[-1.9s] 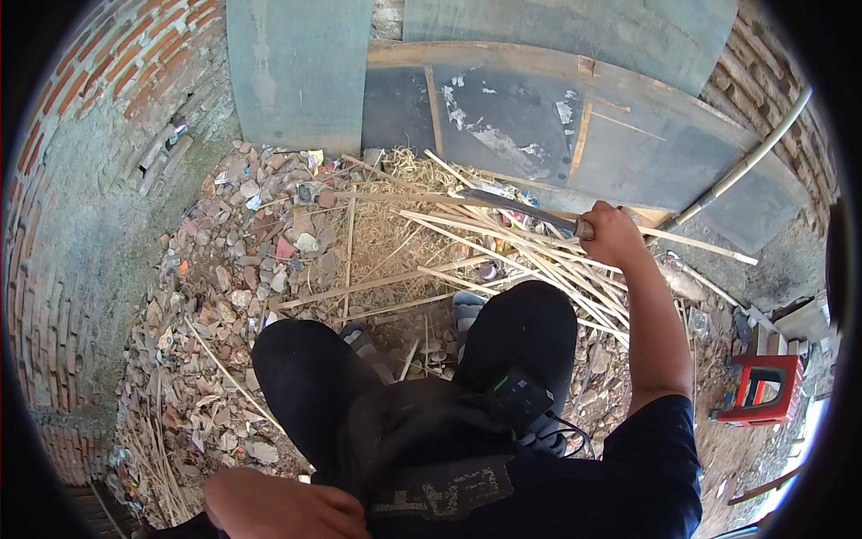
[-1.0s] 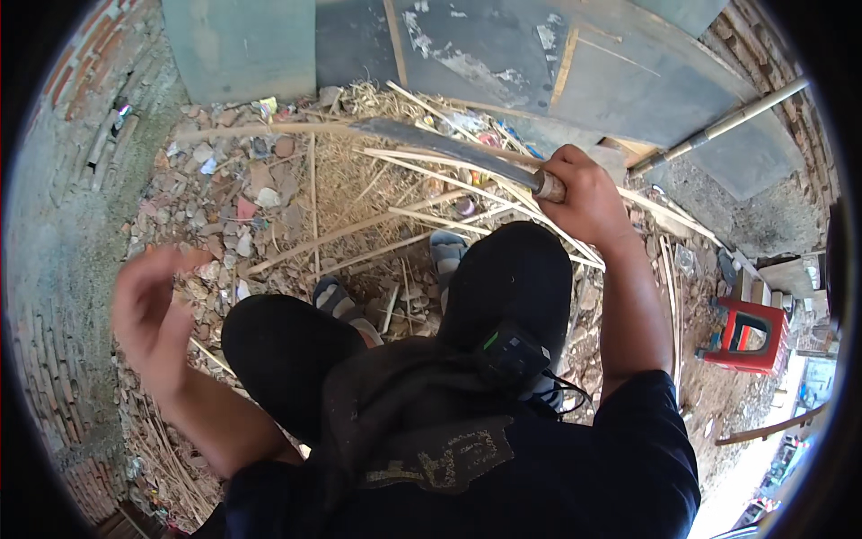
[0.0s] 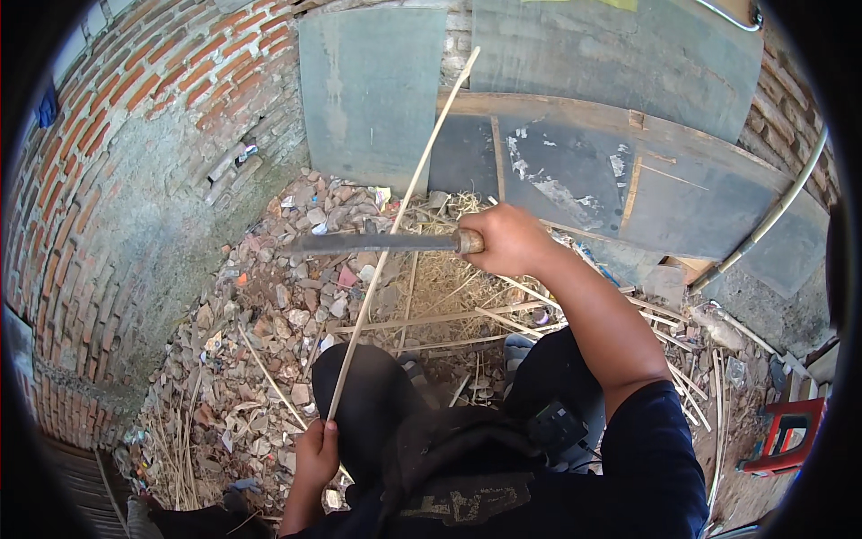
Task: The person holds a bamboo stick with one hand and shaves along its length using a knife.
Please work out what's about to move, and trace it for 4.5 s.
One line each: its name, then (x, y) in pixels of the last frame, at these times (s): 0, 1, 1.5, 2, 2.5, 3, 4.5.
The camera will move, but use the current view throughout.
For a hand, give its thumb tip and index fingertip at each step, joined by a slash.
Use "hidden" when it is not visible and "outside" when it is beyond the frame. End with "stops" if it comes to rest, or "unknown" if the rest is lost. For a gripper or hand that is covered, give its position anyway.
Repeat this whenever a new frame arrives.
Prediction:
long machete-style knife: (388, 243) (419, 220) (433, 212) (448, 203) (408, 242) (435, 220) (394, 277)
long thin bamboo strip: (385, 253) (403, 274) (406, 278) (412, 285) (400, 284) (410, 299) (413, 299)
left hand: (332, 422)/(332, 438) (323, 436)/(322, 441) (319, 439)/(317, 450) (323, 446)/(323, 449) (329, 449)/(330, 454) (327, 446)/(326, 450) (336, 446)/(335, 452)
right hand: (469, 256)/(465, 236) (475, 248)/(477, 246) (479, 248)/(483, 242) (484, 246)/(491, 244) (474, 273)/(474, 267) (479, 265)/(481, 258) (464, 285)/(467, 277)

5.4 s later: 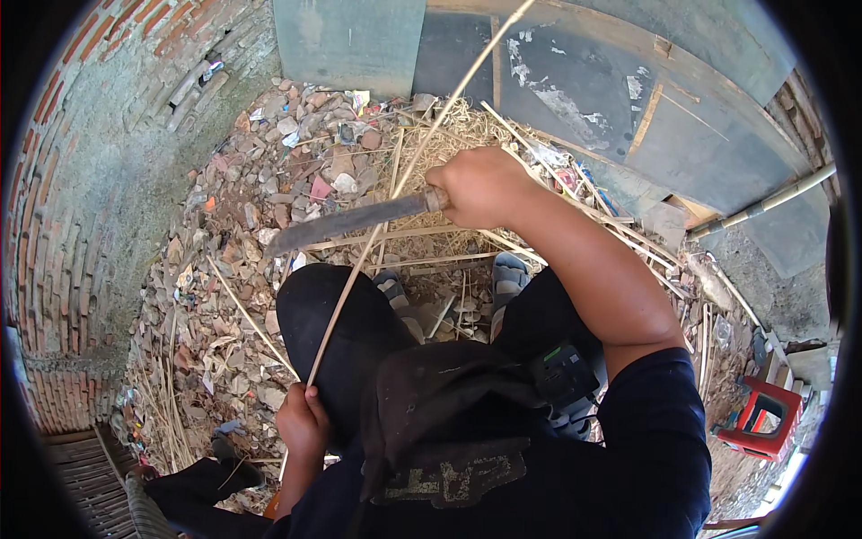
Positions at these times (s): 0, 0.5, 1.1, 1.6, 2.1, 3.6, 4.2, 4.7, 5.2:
long machete-style knife: (358, 218) (381, 195) (376, 202) (364, 210) (361, 209) (433, 111) (403, 143) (360, 170) (360, 152)
long thin bamboo strip: (385, 216) (401, 216) (403, 212) (395, 203) (387, 199) (394, 210) (395, 217) (383, 200) (362, 195)
right hand: (457, 200)/(457, 191) (469, 189)/(470, 178) (468, 185)/(472, 182) (464, 192)/(465, 183) (456, 200)/(455, 190) (488, 149)/(490, 147) (476, 172)/(484, 167) (443, 196)/(444, 182) (450, 184)/(453, 174)

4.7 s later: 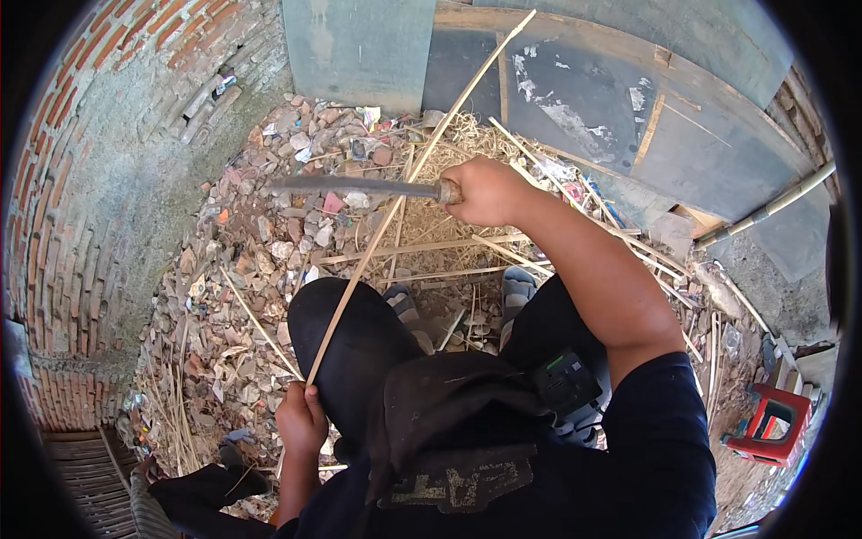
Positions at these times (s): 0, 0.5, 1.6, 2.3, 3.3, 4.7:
long machete-style knife: (366, 186) (366, 169) (352, 229) (408, 140) (389, 173) (366, 185)
long thin bamboo strip: (389, 216) (369, 211) (374, 216) (386, 217) (400, 221) (372, 213)
right hand: (446, 211)/(448, 196) (453, 199)/(456, 189) (447, 216)/(444, 210) (475, 179)/(478, 176) (471, 186)/(479, 184) (455, 207)/(453, 198)

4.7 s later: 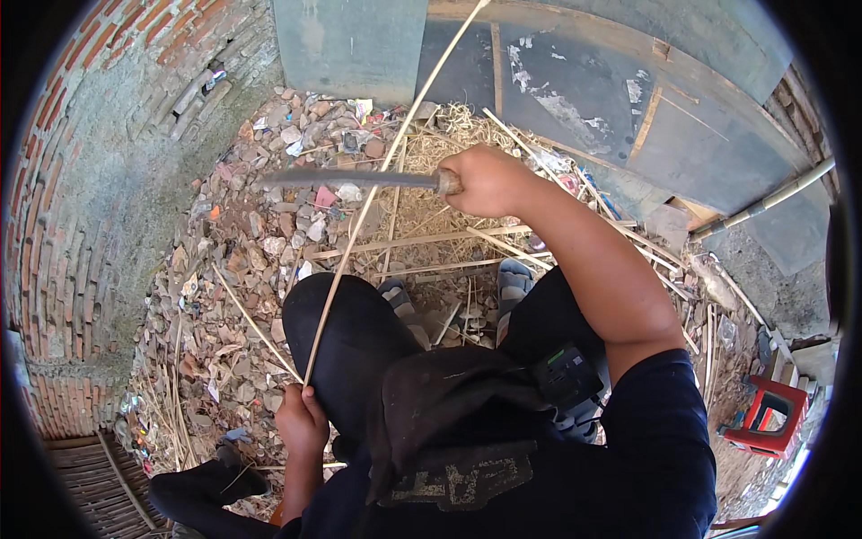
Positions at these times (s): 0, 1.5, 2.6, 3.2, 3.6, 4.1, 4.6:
long machete-style knife: (361, 178) (356, 207) (382, 193) (391, 164) (379, 198) (365, 181) (396, 172)
long thin bamboo strip: (366, 206) (377, 220) (394, 217) (397, 209) (397, 216) (368, 206) (393, 209)
left hand: (307, 385)/(306, 390) (306, 396)/(304, 403) (306, 390)/(302, 396) (305, 388)/(301, 393) (302, 388)/(301, 395) (305, 388)/(304, 395) (305, 402)/(306, 416)
right hand: (452, 199)/(451, 190) (450, 209)/(452, 198) (474, 186)/(474, 177) (478, 186)/(477, 177) (471, 188)/(472, 184) (459, 191)/(459, 183) (490, 176)/(486, 170)

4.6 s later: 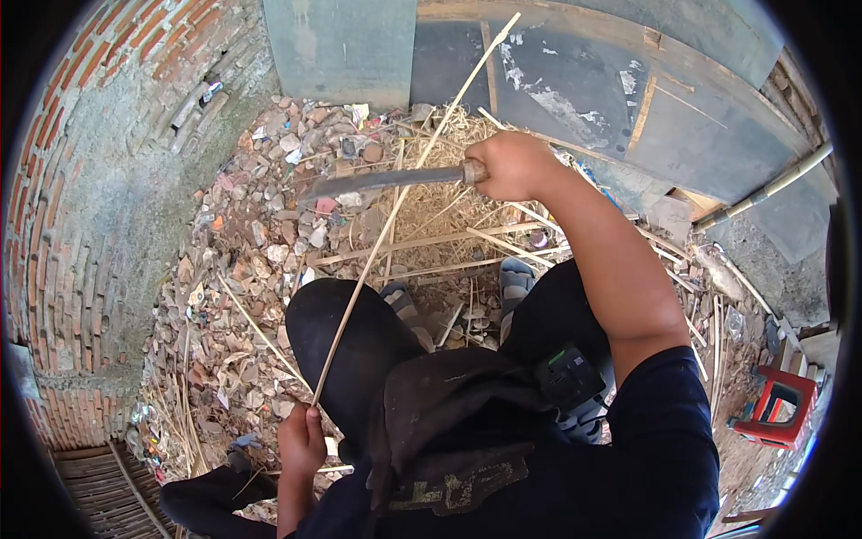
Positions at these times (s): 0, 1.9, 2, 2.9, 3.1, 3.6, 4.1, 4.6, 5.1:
long machete-style knife: (393, 178) (384, 196) (383, 209) (428, 109) (408, 162) (397, 190) (409, 163) (426, 132) (462, 98)
long thin bamboo strip: (393, 214) (401, 223) (404, 224) (403, 209) (402, 209) (394, 220) (407, 217) (414, 212) (403, 203)
right hand: (487, 179)/(483, 172) (475, 184)/(476, 178) (472, 192)/(473, 185) (504, 147)/(501, 141) (500, 161)/(493, 156) (486, 169)/(481, 169) (500, 163)/(500, 153) (514, 147)/(514, 140) (519, 143)/(520, 134)

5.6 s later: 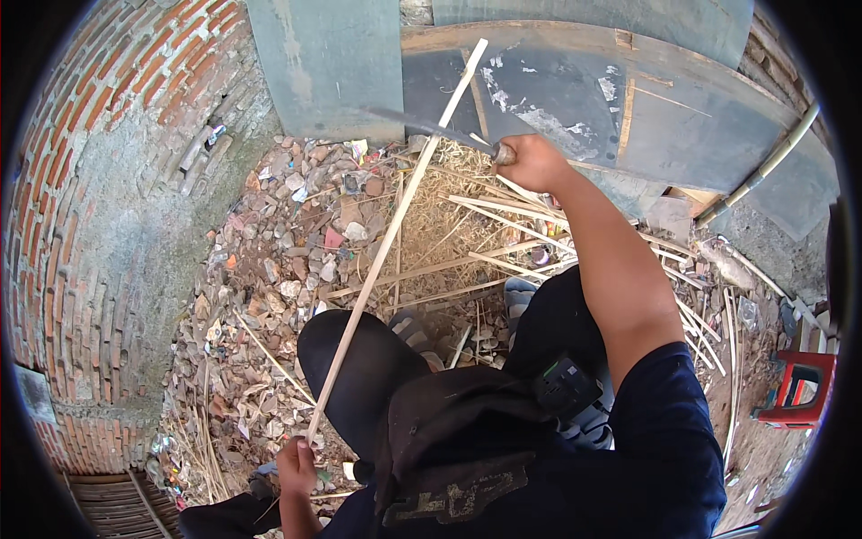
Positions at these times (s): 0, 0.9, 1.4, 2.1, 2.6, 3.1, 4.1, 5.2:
long machete-style knife: (442, 131) (445, 128) (452, 128) (430, 147) (439, 131) (451, 98) (402, 186) (454, 104)
long thin bamboo strip: (391, 236) (406, 258) (411, 261) (413, 255) (412, 251) (412, 248) (404, 244) (402, 246)
left hand: (304, 438)/(313, 449) (314, 450)/(316, 453) (332, 426)/(329, 435) (333, 427)/(328, 434) (334, 422)/(330, 432) (332, 420)/(328, 432) stops
right hand: (501, 169)/(502, 160) (503, 167)/(504, 154) (508, 168)/(509, 159) (500, 175)/(495, 165) (503, 162)/(500, 150) (510, 149)/(511, 138) (488, 184)/(485, 181) (512, 144)/(509, 137)

